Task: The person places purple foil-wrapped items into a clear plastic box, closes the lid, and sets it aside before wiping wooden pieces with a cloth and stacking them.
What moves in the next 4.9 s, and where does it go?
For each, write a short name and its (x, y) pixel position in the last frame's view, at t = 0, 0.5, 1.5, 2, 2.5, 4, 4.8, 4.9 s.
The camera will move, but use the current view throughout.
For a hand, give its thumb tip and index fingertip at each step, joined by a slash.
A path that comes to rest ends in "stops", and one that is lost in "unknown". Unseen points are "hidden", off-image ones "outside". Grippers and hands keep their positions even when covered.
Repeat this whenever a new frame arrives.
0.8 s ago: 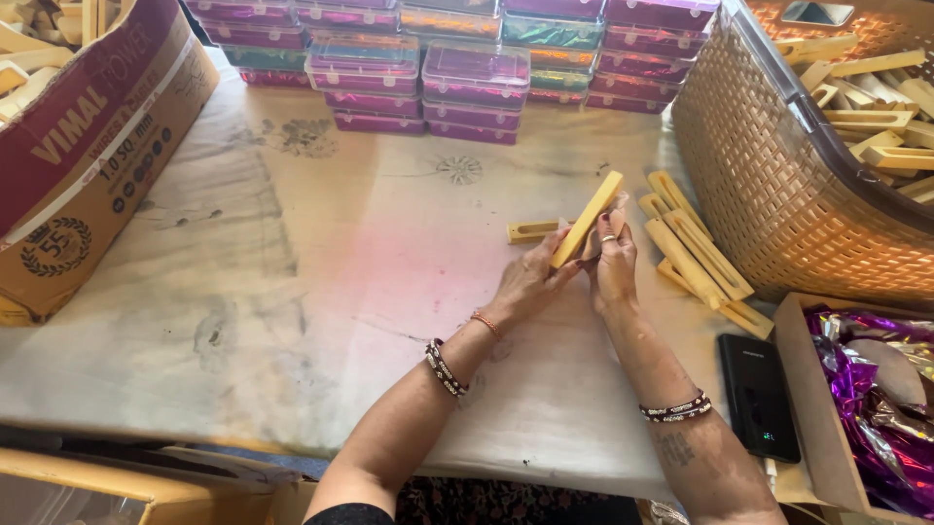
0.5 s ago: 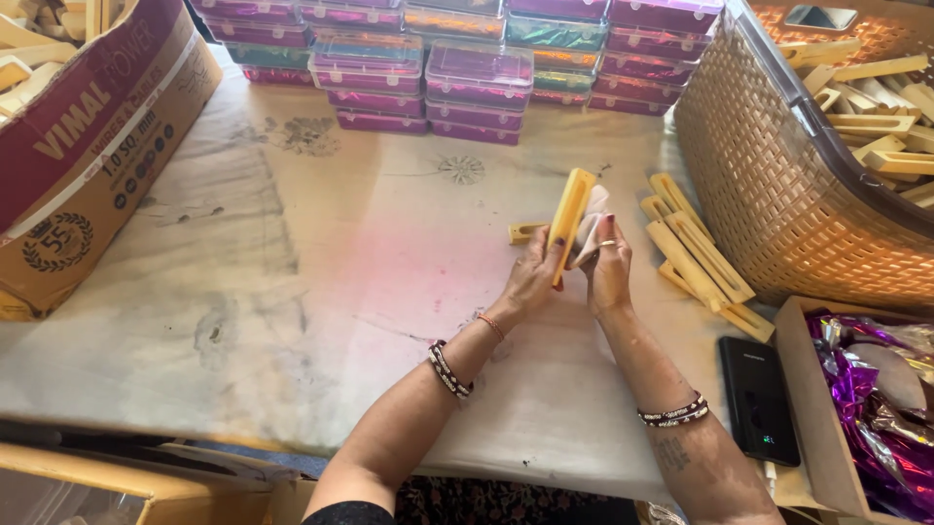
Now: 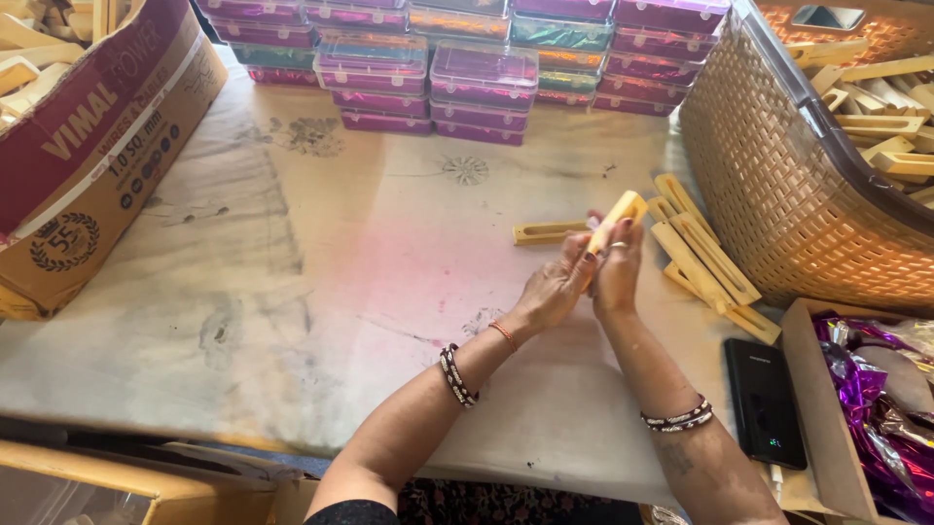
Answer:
slotted wooden piece: (607, 233) (582, 227) (607, 253) (598, 234) (585, 233) (598, 250) (627, 244) (621, 239)
small pale wiping cloth: (597, 226) (600, 231) (607, 239) hidden hidden (598, 271) (626, 264) (608, 265)
left hand: (591, 252)/(590, 238) (577, 247)/(576, 231) (601, 269)/(593, 248) (586, 246)/(581, 232) (579, 245)/(574, 236) (589, 269)/(582, 251) (593, 275)/(580, 259) (592, 273)/(579, 261)
right hand: (629, 222)/(614, 213) (587, 233)/(571, 230) (628, 217)/(618, 218) (588, 232)/(583, 230) (573, 240)/(572, 227) (613, 219)/(604, 218) (653, 211)/(635, 218) (625, 216)/(614, 219)

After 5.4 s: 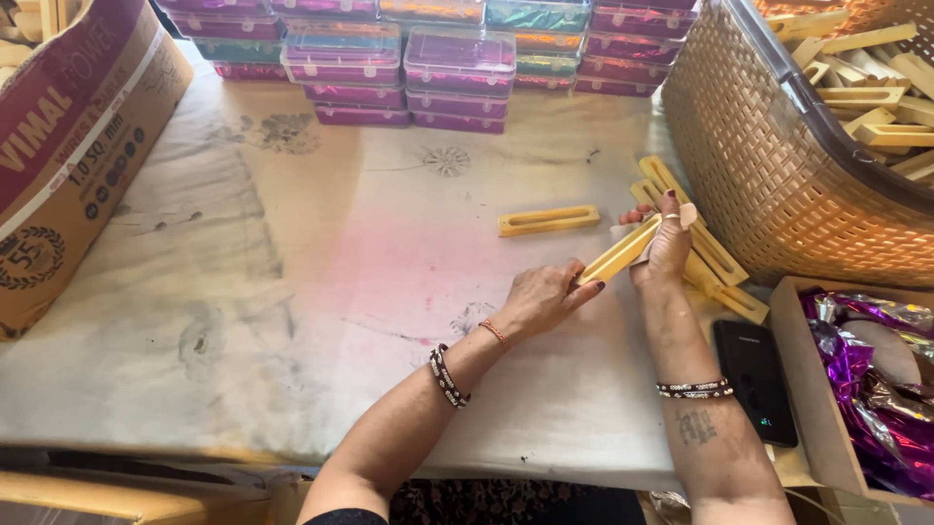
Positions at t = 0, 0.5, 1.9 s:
right hand: (670, 190)/(653, 200) (634, 193)/(632, 195) (638, 192)/(629, 196)

